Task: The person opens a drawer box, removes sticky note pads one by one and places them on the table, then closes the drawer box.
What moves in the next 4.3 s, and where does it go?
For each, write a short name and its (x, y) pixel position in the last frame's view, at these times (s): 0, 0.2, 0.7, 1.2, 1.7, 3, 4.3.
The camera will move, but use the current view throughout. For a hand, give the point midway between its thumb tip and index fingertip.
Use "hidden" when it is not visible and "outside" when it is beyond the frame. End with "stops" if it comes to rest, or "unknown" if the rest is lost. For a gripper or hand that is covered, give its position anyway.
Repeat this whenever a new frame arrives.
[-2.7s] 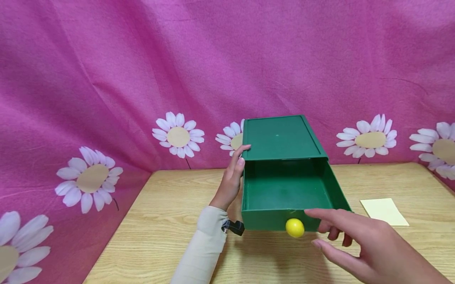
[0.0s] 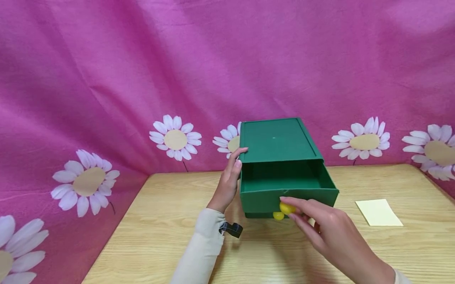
green drawer with yellow knob: (287, 197) (285, 193) (283, 183) (282, 178) (281, 174) (281, 169) (280, 168)
right hand: (286, 208) (284, 204) (281, 192) (279, 186) (278, 180) (278, 176) (279, 174)

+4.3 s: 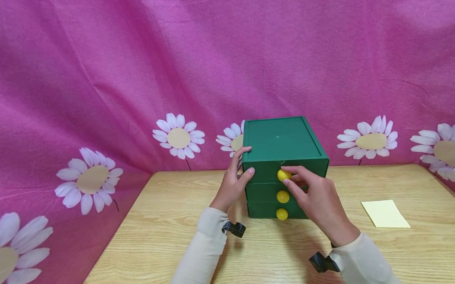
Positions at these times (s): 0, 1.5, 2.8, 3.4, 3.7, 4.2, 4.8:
right hand: (283, 174) (283, 194) (279, 197) (279, 198) (279, 198) (279, 201) (280, 205)

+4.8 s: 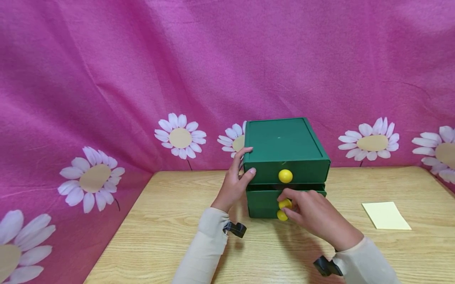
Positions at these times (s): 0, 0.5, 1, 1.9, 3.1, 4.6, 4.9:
green drawer with yellow knob: (285, 199) (285, 201) (286, 205) (288, 214) (290, 227) (293, 242) (293, 244)
right hand: (281, 205) (280, 207) (281, 211) (283, 222) (286, 239) (292, 257) (293, 258)

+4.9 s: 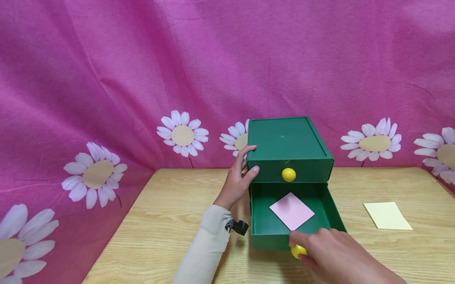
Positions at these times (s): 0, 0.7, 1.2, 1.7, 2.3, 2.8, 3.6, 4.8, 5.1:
right hand: (296, 256) (295, 259) (295, 259) (295, 259) (296, 262) (299, 251) (301, 225) (288, 212) (288, 213)

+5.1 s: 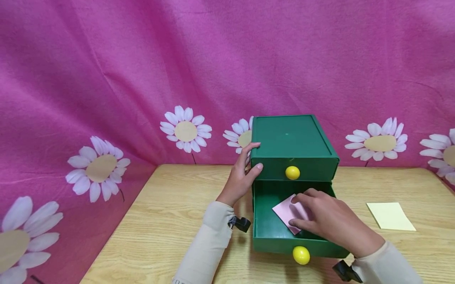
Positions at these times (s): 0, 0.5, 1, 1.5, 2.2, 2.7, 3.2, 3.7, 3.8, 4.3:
pink sticky note pad: (294, 213) (294, 213) (294, 212) (291, 210) (292, 209) (289, 207) (290, 207) (291, 208) (291, 208) (288, 205)

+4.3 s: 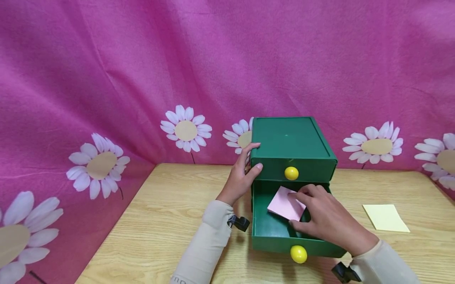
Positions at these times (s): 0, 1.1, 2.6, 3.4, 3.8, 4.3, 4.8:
pink sticky note pad: (287, 204) (296, 201) (333, 204) (350, 198) (357, 195) stops
right hand: (290, 207) (298, 202) (332, 204) (348, 200) (355, 196) stops

